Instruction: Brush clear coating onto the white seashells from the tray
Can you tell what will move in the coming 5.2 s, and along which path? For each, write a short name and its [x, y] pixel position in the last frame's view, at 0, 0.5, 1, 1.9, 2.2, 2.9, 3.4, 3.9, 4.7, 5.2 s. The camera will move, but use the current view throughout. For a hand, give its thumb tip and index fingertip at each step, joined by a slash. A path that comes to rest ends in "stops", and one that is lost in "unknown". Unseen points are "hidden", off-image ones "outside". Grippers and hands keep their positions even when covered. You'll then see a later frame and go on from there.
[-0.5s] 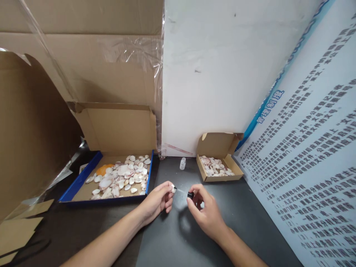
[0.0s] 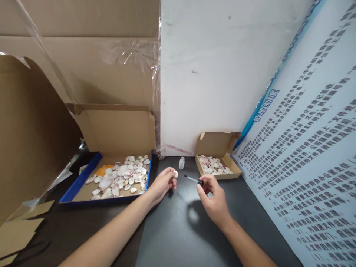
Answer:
black cap with applicator brush: [197, 182] [201, 179] [205, 177] [197, 167] [195, 167] [195, 167] [199, 165] [200, 164] [197, 165] [198, 172]
small clear coating bottle: [181, 163] [181, 163] [184, 167] [187, 178] [187, 181] [187, 180] [187, 176] stops
left hand: [177, 174]/[173, 175] [174, 164]/[175, 162] [186, 170]/[185, 167] [187, 181]/[186, 179] [188, 184]/[186, 181] [188, 183]/[187, 180] [187, 180]/[185, 179] stops
right hand: [198, 186]/[199, 183] [201, 182]/[203, 179] [205, 179]/[207, 176] [197, 168]/[195, 166] [195, 169]/[190, 164] [196, 167]/[191, 164] [197, 164]/[196, 165] [198, 161]/[199, 166] [201, 168]/[196, 165] [201, 175]/[201, 173]

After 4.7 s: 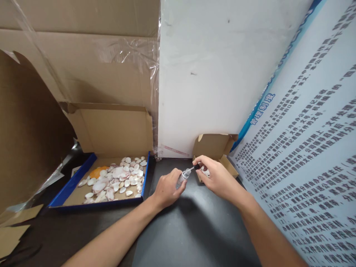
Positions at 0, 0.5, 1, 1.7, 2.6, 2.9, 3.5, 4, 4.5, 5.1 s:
black cap with applicator brush: [196, 167] [197, 174] [200, 173] [202, 172] [200, 167] [196, 168] [195, 172] [195, 172] [193, 174] [198, 173]
right hand: [199, 170]/[194, 167] [199, 177]/[199, 176] [199, 175]/[203, 175] [201, 174]/[201, 178] [199, 162]/[200, 169] [198, 163]/[193, 167] [190, 173]/[189, 170] [193, 168]/[190, 167] [192, 176]/[189, 176] [196, 176]/[198, 175]

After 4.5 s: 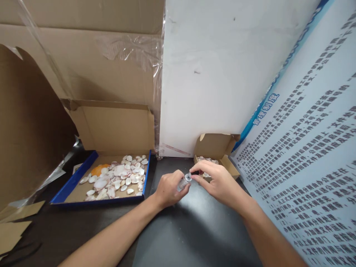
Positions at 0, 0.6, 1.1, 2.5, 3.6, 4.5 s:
black cap with applicator brush: [195, 174] [200, 173] [201, 170] [203, 165] [198, 178] [196, 174]
left hand: [188, 183]/[184, 182] [187, 181]/[182, 181] [186, 180]/[183, 179] [185, 179]/[184, 175] [188, 182]/[184, 180] [187, 181]/[182, 181]
right hand: [194, 176]/[191, 175] [198, 176]/[200, 175] [201, 172]/[201, 172] [206, 168]/[201, 166] [195, 181]/[199, 179] [192, 175]/[198, 175]

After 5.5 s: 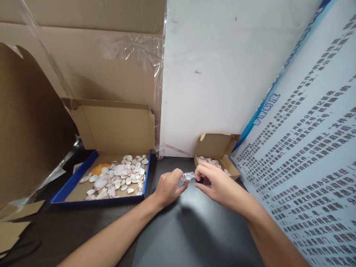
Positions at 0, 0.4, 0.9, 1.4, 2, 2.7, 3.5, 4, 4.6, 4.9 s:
black cap with applicator brush: [199, 179] [200, 177] [202, 172] [204, 169] stops
small clear coating bottle: [185, 177] [186, 177] [185, 174] [180, 171] [183, 172] [185, 176] [186, 179] stops
left hand: [187, 181]/[182, 181] [186, 180]/[181, 180] [185, 178]/[181, 177] [181, 174]/[181, 171] [183, 176]/[183, 173] [186, 179]/[184, 176] [188, 181]/[185, 178] stops
right hand: [198, 183]/[200, 183] [201, 180]/[204, 181] [204, 175]/[207, 176] [207, 172]/[205, 170] [205, 171]/[203, 172] [202, 171]/[198, 173] [200, 163]/[199, 169] [199, 162]/[200, 167] [200, 161]/[202, 168] [201, 160]/[203, 168]

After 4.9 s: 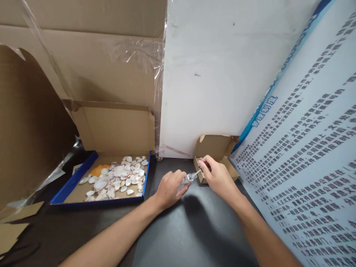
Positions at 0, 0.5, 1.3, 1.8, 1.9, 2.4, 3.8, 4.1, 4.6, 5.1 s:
small white seashell: hidden hidden hidden [166, 191] [167, 192] [172, 196] stops
black cap with applicator brush: [200, 170] [206, 164] [202, 166] [193, 188] [191, 188] [188, 195] stops
small clear coating bottle: [186, 180] [182, 171] [178, 166] stops
left hand: [188, 183]/[186, 181] [182, 176]/[181, 174] [178, 170]/[176, 167] [169, 196]/[168, 189] [172, 196]/[170, 190] [177, 197]/[172, 195] [174, 196]/[171, 199] stops
right hand: [200, 161]/[202, 169] [209, 154]/[209, 162] [206, 158]/[202, 166] [196, 186]/[193, 187] [195, 188]/[192, 187] [188, 198]/[186, 192] [188, 201]/[187, 197] stops

